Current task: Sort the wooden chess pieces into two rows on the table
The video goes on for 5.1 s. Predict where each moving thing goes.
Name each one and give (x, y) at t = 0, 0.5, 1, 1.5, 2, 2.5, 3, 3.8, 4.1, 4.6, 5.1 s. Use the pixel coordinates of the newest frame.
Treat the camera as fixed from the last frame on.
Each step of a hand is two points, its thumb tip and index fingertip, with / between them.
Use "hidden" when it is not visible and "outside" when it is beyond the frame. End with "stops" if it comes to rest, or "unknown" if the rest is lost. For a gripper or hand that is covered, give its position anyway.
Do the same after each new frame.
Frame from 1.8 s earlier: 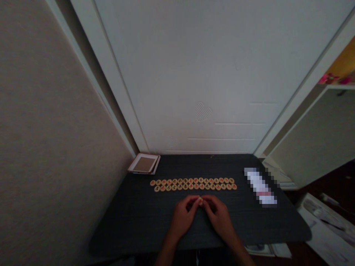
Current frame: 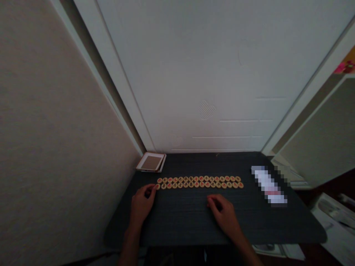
box lid with brown center: (151, 162) (151, 162) (152, 161) (147, 156) (181, 157) (176, 160) (176, 160) (176, 160) (176, 160) (171, 159) (166, 160)
white box with folded red-lined sheet: (152, 166) (152, 166) (152, 166) (152, 166) (152, 166) (155, 160) (153, 161) (230, 187) (238, 196) (233, 199) (223, 202)
left hand: (157, 187)/(155, 186) (156, 185)/(154, 182) (156, 172)/(154, 167) (152, 165)/(153, 162) (187, 166)/(190, 165) (164, 164)/(163, 159) (158, 169)/(157, 169) (233, 217)/(243, 214) (198, 171)/(199, 166) (175, 167)/(171, 167) (204, 185)/(201, 178)
right hand: (210, 200)/(207, 199) (210, 200)/(207, 199) (212, 200)/(208, 198) (211, 200)/(208, 200) (210, 199)/(207, 200) (211, 198)/(207, 199) (211, 198)/(208, 200) (240, 195)/(237, 191) (249, 203)/(247, 200) (245, 206)/(240, 203) (235, 208)/(231, 202)

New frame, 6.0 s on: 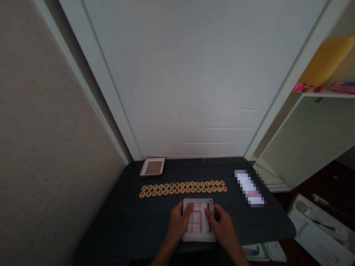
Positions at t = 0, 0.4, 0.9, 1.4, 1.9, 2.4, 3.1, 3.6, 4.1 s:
box lid with brown center: (153, 167) (153, 167) (153, 167) (153, 167) (153, 167) (153, 167) (174, 167) (194, 162) (194, 164)
left hand: (195, 203)/(195, 205) (187, 221)/(180, 200) (187, 248)/(187, 213) (192, 244)/(189, 212) (190, 240)/(188, 211) (157, 179)/(156, 176) (187, 171)/(190, 169) (203, 170)/(206, 170) (184, 226)/(183, 206)
right hand: (206, 210)/(206, 215) (204, 210)/(204, 207) (208, 223)/(204, 215) (208, 222)/(204, 214) (206, 221)/(203, 211) (206, 220)/(204, 213) (207, 218)/(203, 212) (208, 216)/(204, 212) (209, 215)/(206, 212)

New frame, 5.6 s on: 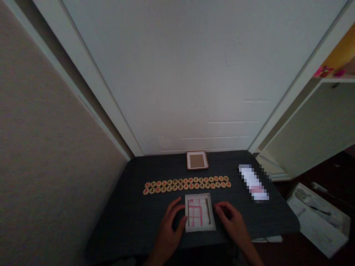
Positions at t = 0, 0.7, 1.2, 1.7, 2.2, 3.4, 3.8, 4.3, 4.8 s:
round wooden chess piece with dark character: (175, 182) (175, 182) (175, 182) (176, 181) (175, 176) (190, 189) (192, 191) (194, 198) (193, 199)
left hand: (184, 217)/(186, 208) (181, 203)/(184, 205) (170, 171)/(171, 167) (176, 179)/(177, 176) (176, 178)/(176, 175) (192, 193)/(193, 187) (190, 192)/(193, 191) (195, 201)/(196, 199) (194, 202)/(195, 202)
right hand: (218, 208)/(215, 209) (213, 203)/(213, 201) (211, 205)/(210, 202) stops

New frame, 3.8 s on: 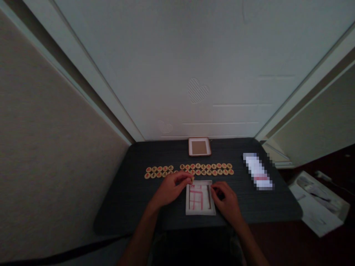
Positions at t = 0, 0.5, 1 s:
left hand: (190, 180)/(194, 179) (195, 188)/(197, 185) (194, 188)/(195, 188)

